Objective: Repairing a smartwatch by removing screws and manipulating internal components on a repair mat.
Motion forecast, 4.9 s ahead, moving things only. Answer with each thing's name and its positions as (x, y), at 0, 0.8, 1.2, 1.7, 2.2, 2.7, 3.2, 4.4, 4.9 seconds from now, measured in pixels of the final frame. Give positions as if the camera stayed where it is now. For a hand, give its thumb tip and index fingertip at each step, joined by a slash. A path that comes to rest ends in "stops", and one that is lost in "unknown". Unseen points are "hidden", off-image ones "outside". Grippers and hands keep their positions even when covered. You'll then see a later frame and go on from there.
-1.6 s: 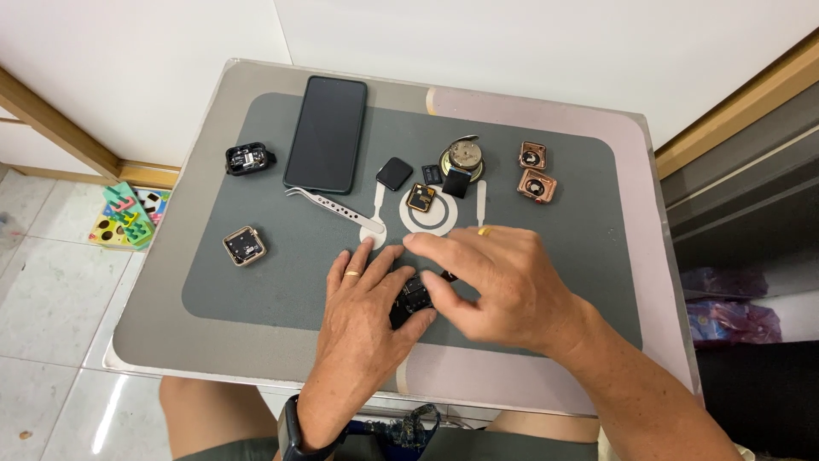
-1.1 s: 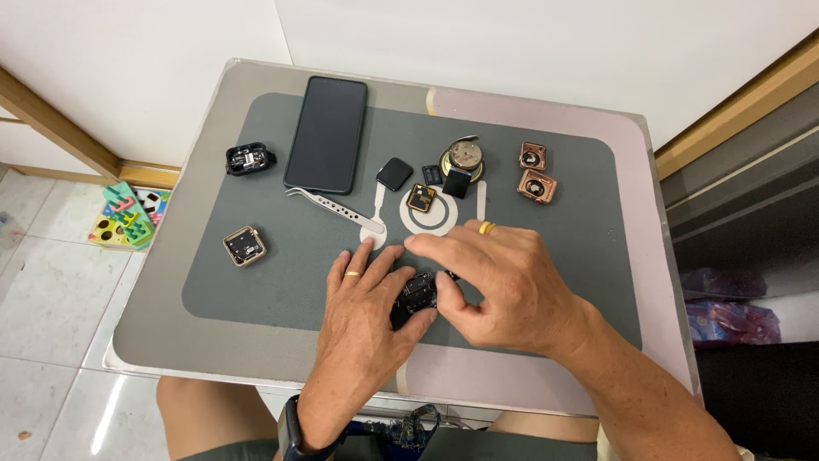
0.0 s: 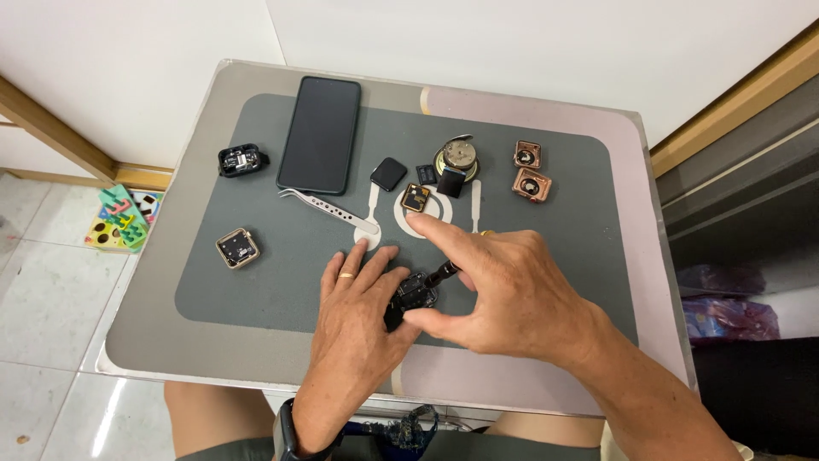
left hand: (414, 313)/(404, 275) (421, 309)/(409, 265) (425, 308)/(415, 262) (423, 311)/(411, 268) (424, 310)/(411, 269) (423, 311)/(411, 268) (421, 311)/(413, 268) (428, 323)/(422, 278) (429, 324)/(417, 279)
right hand: (412, 313)/(412, 220) (427, 264)/(394, 258) (435, 260)/(390, 254) (422, 265)/(398, 252) (419, 263)/(400, 249) (428, 268)/(396, 252) (431, 276)/(390, 254) (429, 280)/(394, 248) (419, 308)/(420, 216)

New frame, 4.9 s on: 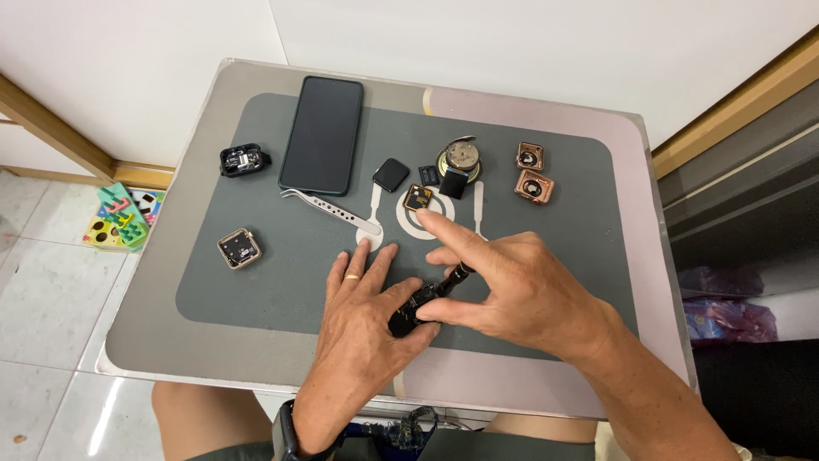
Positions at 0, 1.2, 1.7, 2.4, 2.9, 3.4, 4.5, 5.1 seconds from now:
right hand: (422, 310)/(424, 218) (440, 271)/(414, 258) (449, 276)/(415, 273) (437, 268)/(414, 254) (443, 280)/(405, 257) (435, 273)/(412, 257) (435, 272)/(410, 257) (440, 280)/(403, 263)

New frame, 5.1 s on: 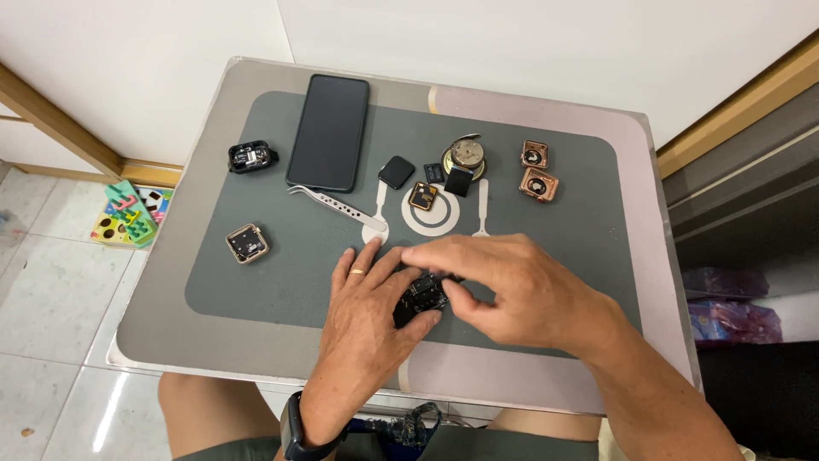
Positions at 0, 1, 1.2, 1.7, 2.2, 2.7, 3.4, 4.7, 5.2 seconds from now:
right hand: (446, 275)/(410, 257) (444, 262)/(420, 246) (442, 265)/(420, 250) (444, 262)/(422, 250) (451, 262)/(422, 244) (443, 267)/(414, 250) (445, 269)/(414, 251) (443, 260)/(429, 254) (453, 264)/(421, 249)

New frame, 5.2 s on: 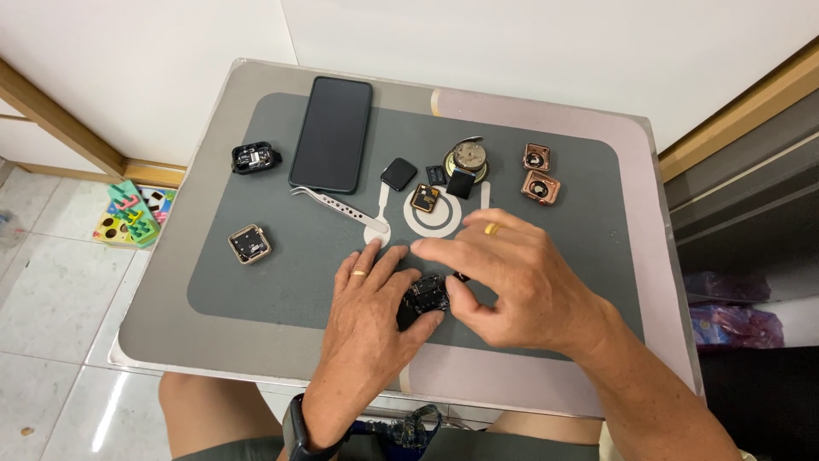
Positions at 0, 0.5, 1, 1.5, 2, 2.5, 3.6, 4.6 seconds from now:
small black precision screwdriver: (461, 275) (468, 268) (462, 275) (462, 273) (461, 274) (467, 267) (470, 266) (471, 262)
right hand: (453, 265)/(421, 249) (424, 293)/(448, 231) (458, 273)/(424, 249) (446, 271)/(422, 239) (445, 277)/(417, 242) (446, 271)/(421, 242) (442, 269)/(428, 241) (453, 273)/(427, 235)

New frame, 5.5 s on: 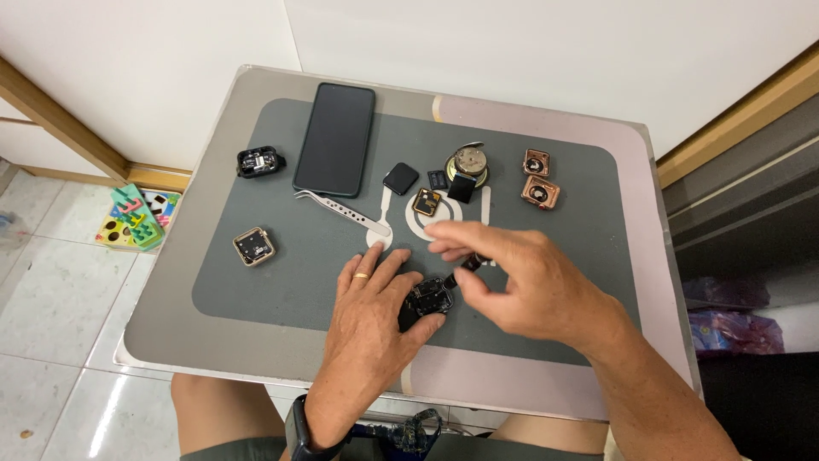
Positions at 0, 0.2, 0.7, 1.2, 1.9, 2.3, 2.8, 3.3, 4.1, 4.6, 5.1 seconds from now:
small black precision screwdriver: (470, 265) (467, 271) (468, 272) (472, 271) (466, 275) (468, 271) (459, 280) (457, 280) (465, 277) stops
right hand: (466, 272)/(430, 233) (449, 277)/(426, 243) (442, 274)/(427, 246) (440, 274)/(434, 244) (443, 278)/(426, 249) (442, 272)/(427, 243) (451, 279)/(414, 251) (434, 293)/(418, 250) (441, 276)/(427, 250) (449, 277)/(424, 252) (445, 281)/(427, 253)

